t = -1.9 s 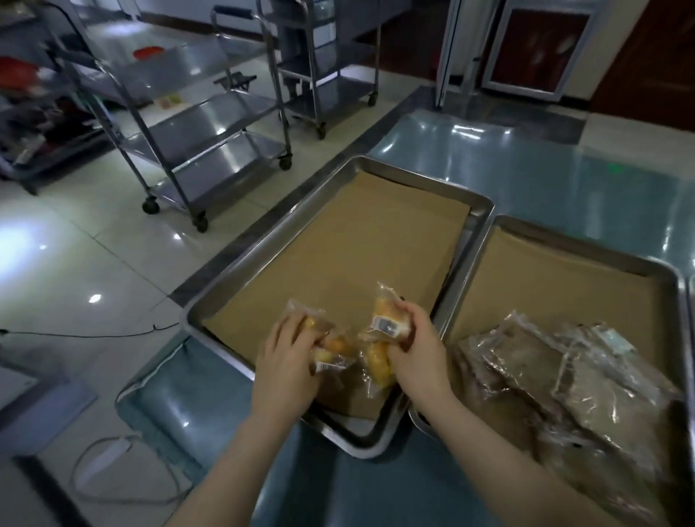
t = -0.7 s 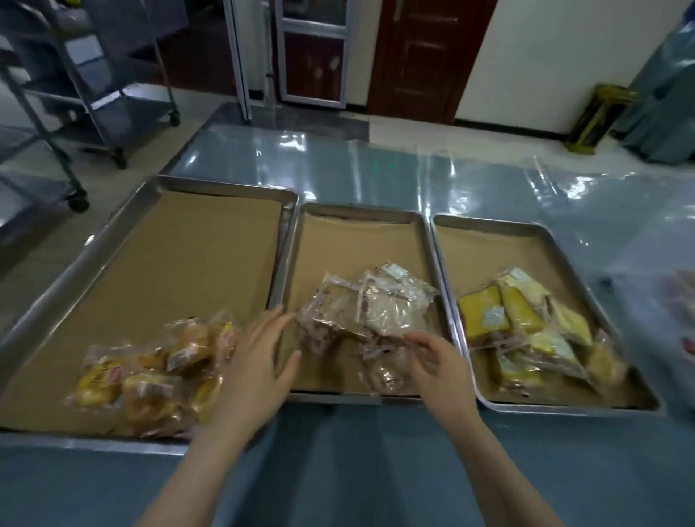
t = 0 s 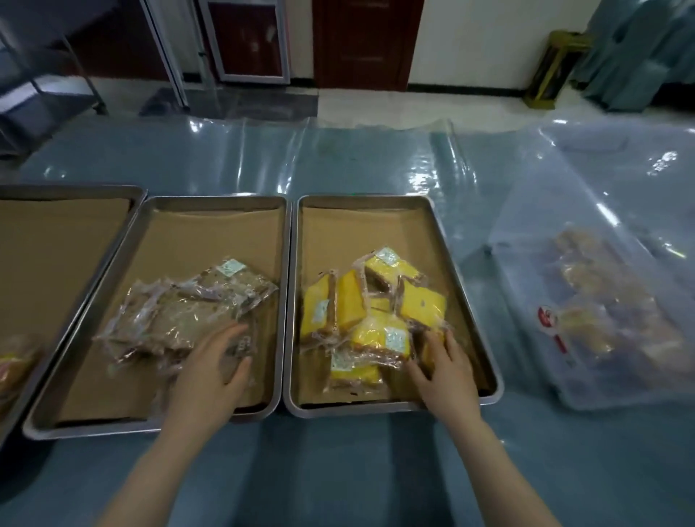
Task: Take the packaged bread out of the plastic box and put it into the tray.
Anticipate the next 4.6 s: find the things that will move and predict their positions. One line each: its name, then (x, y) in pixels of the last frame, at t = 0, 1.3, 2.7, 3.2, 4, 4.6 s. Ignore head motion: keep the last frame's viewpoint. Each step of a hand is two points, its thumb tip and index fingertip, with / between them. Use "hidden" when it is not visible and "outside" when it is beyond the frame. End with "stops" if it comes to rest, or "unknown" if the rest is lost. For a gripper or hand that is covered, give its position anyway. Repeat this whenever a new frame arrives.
wrapped golden bun: (432, 350) outside hidden hidden hidden hidden
bunch of wrapped yellow buns: hidden hidden hidden hidden (663, 342) (638, 334)
left hand: (246, 360)/(249, 328) outside (403, 337)/(423, 287) (567, 270)/(585, 226) (653, 263)/(642, 212) (647, 261)/(641, 218)
right hand: (408, 362)/(426, 331) (96, 358)/(59, 365) (506, 319)/(499, 316) outside (686, 372)/(611, 303) (657, 347)/(602, 316)

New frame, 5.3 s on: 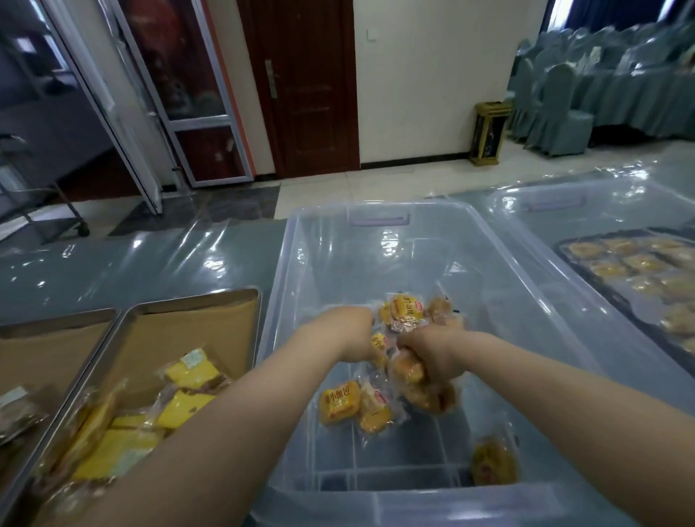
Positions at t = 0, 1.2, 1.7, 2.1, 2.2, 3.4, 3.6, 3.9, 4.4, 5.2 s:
bunch of wrapped yellow buns: (421, 380) (405, 324) (402, 315) (386, 255) (355, 246) outside outside outside outside hidden
bunch of wrapped yellow buns: (354, 406) (370, 401) (365, 346) (340, 281) (305, 267) outside outside outside outside outside
left hand: (380, 350)/(372, 322) (386, 433)/(380, 370) (361, 358)/(359, 336) (331, 290)/(342, 246) (300, 298)/(307, 238) outside outside outside outside outside
right hand: (428, 386)/(402, 356) (420, 316)/(394, 302) (418, 321)/(396, 302) (398, 264)/(379, 231) (360, 258)/(342, 204) outside outside outside outside outside

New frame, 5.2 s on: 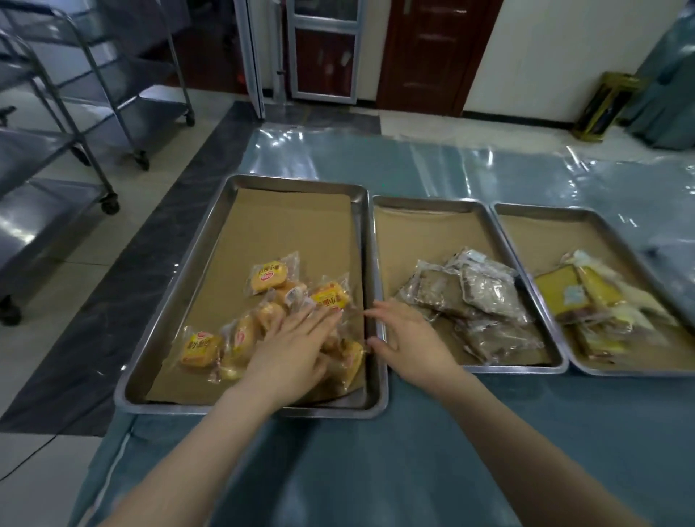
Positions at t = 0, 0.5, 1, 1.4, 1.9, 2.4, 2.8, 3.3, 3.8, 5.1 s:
left hand: (329, 351)/(342, 302) (549, 327)/(554, 287) outside outside outside outside outside outside outside outside
right hand: (367, 337)/(363, 307) (583, 330)/(564, 303) outside outside outside outside outside outside outside outside

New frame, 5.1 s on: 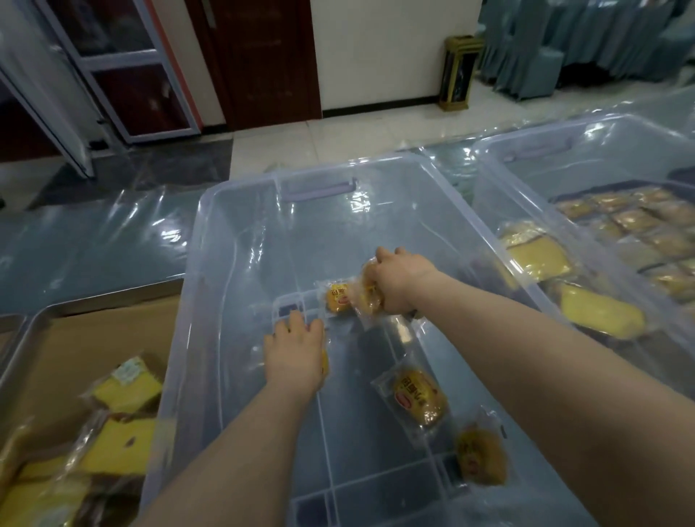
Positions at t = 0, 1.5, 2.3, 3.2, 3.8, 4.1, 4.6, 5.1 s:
bunch of wrapped yellow buns: (375, 293) hidden outside outside hidden hidden hidden hidden
bunch of wrapped yellow buns: (318, 359) hidden outside outside hidden hidden hidden hidden

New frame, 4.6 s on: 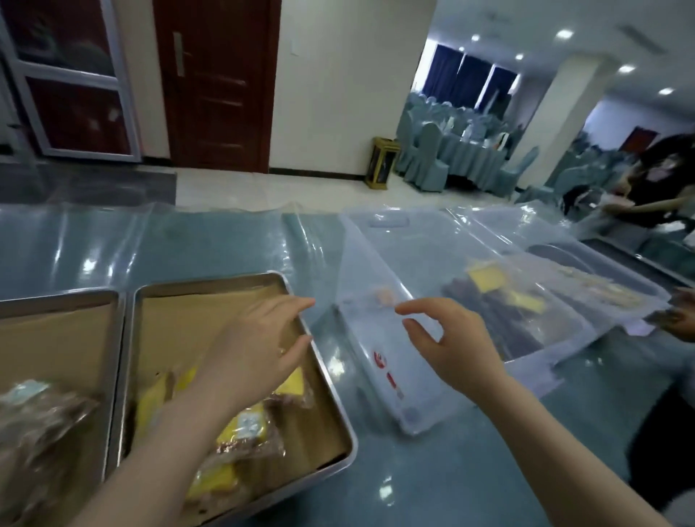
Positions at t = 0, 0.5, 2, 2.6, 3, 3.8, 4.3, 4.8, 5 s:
bunch of wrapped yellow buns: hidden (460, 343) (400, 315) (408, 308) (434, 274) outside outside outside outside
left hand: (309, 335)/(316, 297) (423, 282)/(417, 252) (423, 300)/(415, 270) (414, 304)/(410, 273) (427, 282)/(416, 254) outside unknown
right hand: (406, 324)/(395, 314) (467, 332)/(448, 310) (390, 328)/(373, 285) (410, 297)/(394, 286) (439, 265)/(424, 244) outside outside outside unknown

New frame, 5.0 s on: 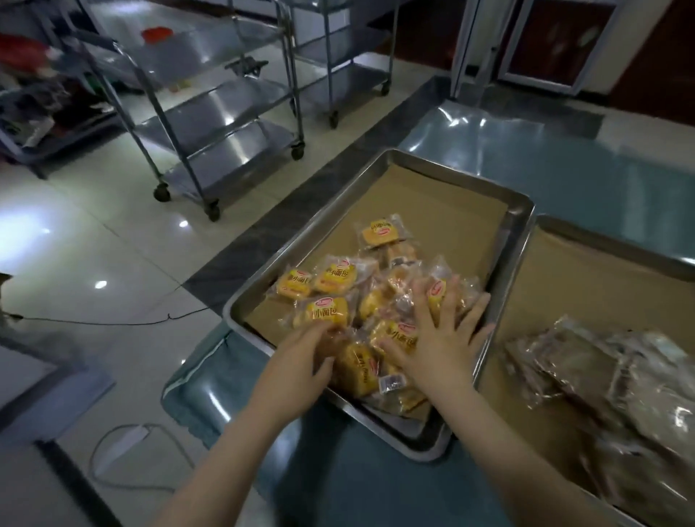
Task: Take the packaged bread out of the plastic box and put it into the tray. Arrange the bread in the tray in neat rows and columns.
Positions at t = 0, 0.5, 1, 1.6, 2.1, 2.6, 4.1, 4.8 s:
bunch of wrapped yellow buns: (418, 312) (424, 288) (426, 281) stops
wrapped brown bread slice: (576, 364) (576, 364) (576, 364) (576, 364) (576, 364) (576, 364) (601, 247) (577, 252)
wrapped brown bread slice: (657, 400) (657, 400) (657, 400) (657, 400) (652, 389) (680, 431) (660, 282) (656, 284)
left hand: (335, 356)/(338, 317) (348, 363)/(343, 302) (353, 358)/(354, 294) (518, 410)/(521, 349) (550, 450)/(547, 409) (545, 448)/(547, 419) (584, 268)/(628, 244) (612, 278)/(598, 243)
right hand: (378, 336)/(420, 280) (381, 326)/(402, 274) (395, 329)/(415, 304) (684, 461)/outside (615, 434)/(654, 380) (653, 476)/(682, 421) (672, 300)/(646, 272) (613, 301)/(629, 271)

